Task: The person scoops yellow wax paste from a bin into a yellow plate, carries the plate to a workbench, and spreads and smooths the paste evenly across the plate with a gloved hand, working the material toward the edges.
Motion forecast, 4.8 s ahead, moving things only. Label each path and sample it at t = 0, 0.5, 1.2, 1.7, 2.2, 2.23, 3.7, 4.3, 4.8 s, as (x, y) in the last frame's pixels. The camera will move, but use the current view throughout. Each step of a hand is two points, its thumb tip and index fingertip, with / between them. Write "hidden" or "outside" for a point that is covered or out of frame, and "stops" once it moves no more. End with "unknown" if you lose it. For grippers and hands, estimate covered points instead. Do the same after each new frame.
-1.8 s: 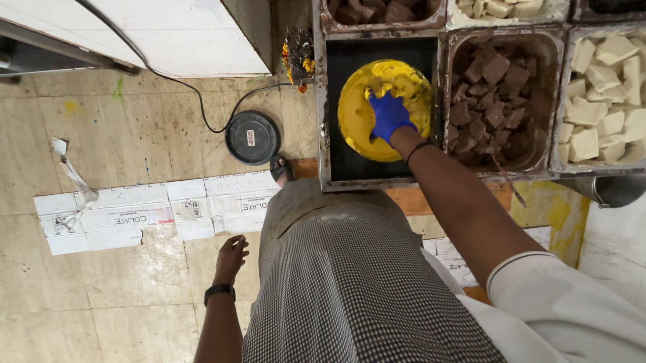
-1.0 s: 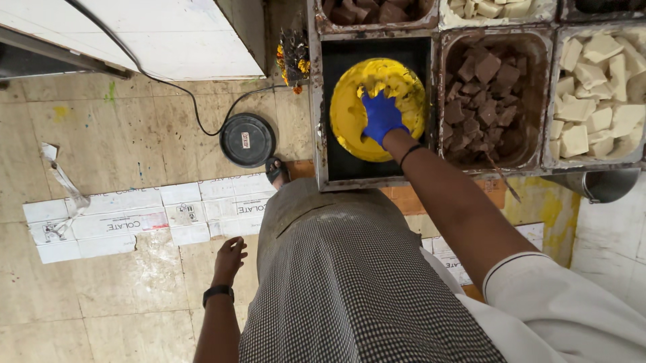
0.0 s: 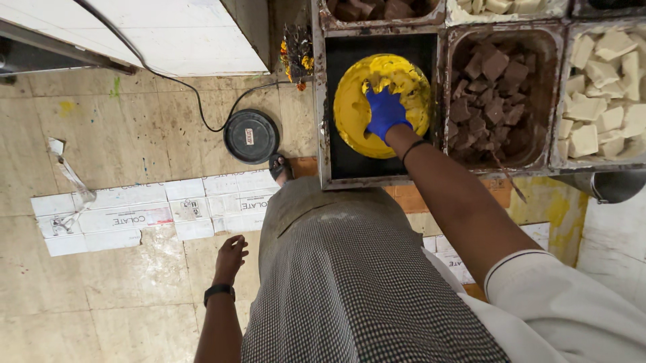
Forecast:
right hand: (366, 134)/(366, 83) (368, 130)/(372, 77) (364, 134)/(368, 80) (372, 95)/(367, 89) (383, 99)/(391, 91) (382, 99)/(390, 90) (360, 73)/(358, 66) (359, 73)/(359, 79) (369, 62)/(374, 51)

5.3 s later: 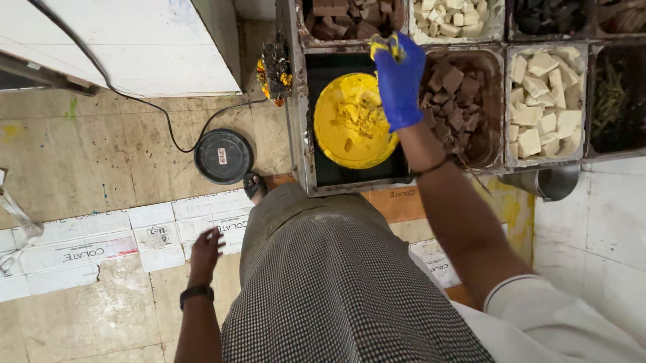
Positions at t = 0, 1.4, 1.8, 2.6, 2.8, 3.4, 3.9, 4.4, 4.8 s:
round yellow plate of paste: (358, 120) (385, 113) (377, 113) (380, 110) (378, 112) (361, 117) (338, 116) (289, 111) (296, 106)
left hand: (218, 225)/(219, 224) (373, 144)/(374, 154) (367, 141)/(370, 157) (359, 144)/(351, 154) (354, 146)/(344, 154) (319, 142)/(309, 150) (292, 141)/(282, 150) (238, 147)/(234, 149) (242, 146)/(238, 146)
right hand: (378, 54)/(380, 68) (401, 61)/(397, 57) (391, 66)/(387, 67) (402, 71)/(395, 59) (407, 83)/(403, 66) (405, 95)/(404, 86) (387, 93)/(386, 83) (342, 86)/(338, 73) (354, 82)/(351, 68)

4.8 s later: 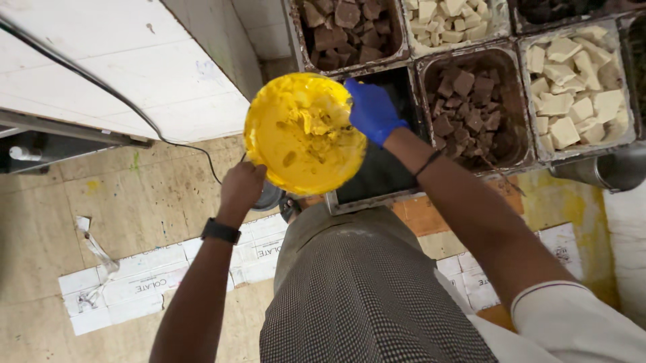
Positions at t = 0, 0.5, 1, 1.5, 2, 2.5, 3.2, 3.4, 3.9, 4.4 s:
round yellow plate of paste: (305, 133) (321, 142) (302, 145) (345, 144) (329, 152) (294, 150) (461, 195) (526, 250) outside outside
left hand: (262, 175)/(259, 177) (277, 175)/(273, 177) (257, 183)/(254, 185) (296, 176)/(292, 178) (278, 179)/(271, 187) (238, 158)/(236, 159) (421, 174)/(426, 169) (484, 211)/(492, 207) outside outside
right hand: (354, 104)/(348, 92) (366, 115)/(361, 102) (347, 116)/(342, 104) (385, 123)/(389, 112) (373, 135)/(373, 122) (344, 130)/(342, 120) (527, 229)/(531, 224) (582, 294)/(599, 286) outside outside

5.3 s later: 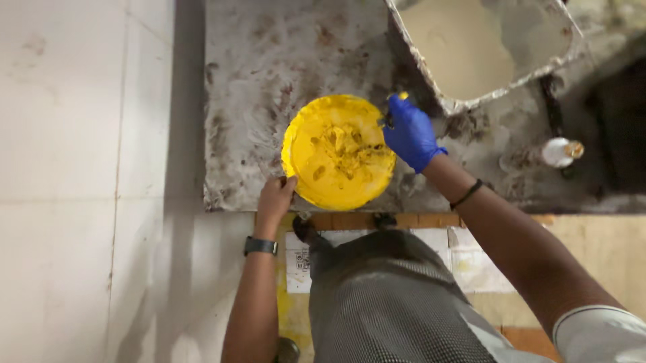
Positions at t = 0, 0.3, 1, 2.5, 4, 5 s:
left hand: (296, 178)/(293, 191) (311, 193)/(306, 200) (306, 197)/(303, 207) (307, 198)/(304, 204) (304, 193)/(301, 202) (304, 194)/(302, 200)
right hand: (382, 123)/(388, 108) (360, 159)/(357, 130) (367, 153)/(358, 134) (366, 150)/(346, 147) (361, 135)/(345, 130) (360, 133)/(344, 128)

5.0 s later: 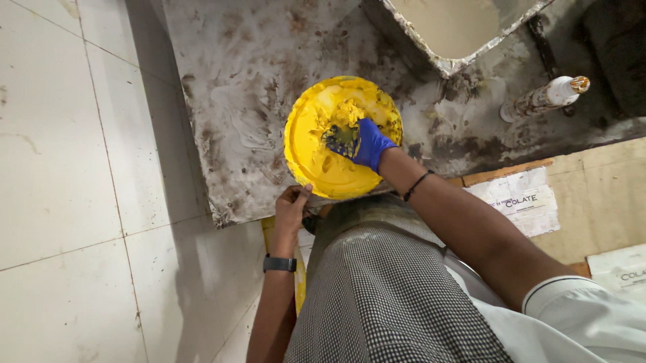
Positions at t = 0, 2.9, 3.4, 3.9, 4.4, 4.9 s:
round yellow plate of paste: (343, 137) (304, 151) (309, 151) (320, 147) (327, 145) (330, 145)
left hand: (309, 186)/(309, 193) (279, 195)/(279, 196) (282, 196)/(282, 196) (292, 193)/(293, 195) (298, 190)/(299, 195) (301, 192)/(302, 195)

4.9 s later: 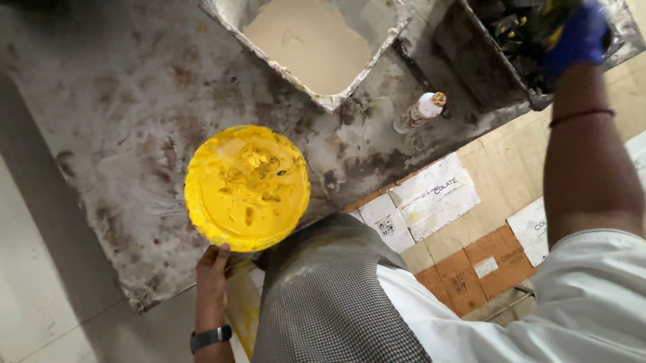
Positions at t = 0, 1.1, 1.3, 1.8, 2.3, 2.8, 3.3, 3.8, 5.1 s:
round yellow plate of paste: (247, 188) (264, 172) (263, 171) (265, 168) (262, 171) stops
left hand: (226, 245)/(230, 247) (241, 233)/(245, 240) (240, 231)/(242, 238) (243, 229)/(245, 236) (238, 232)/(241, 241) stops

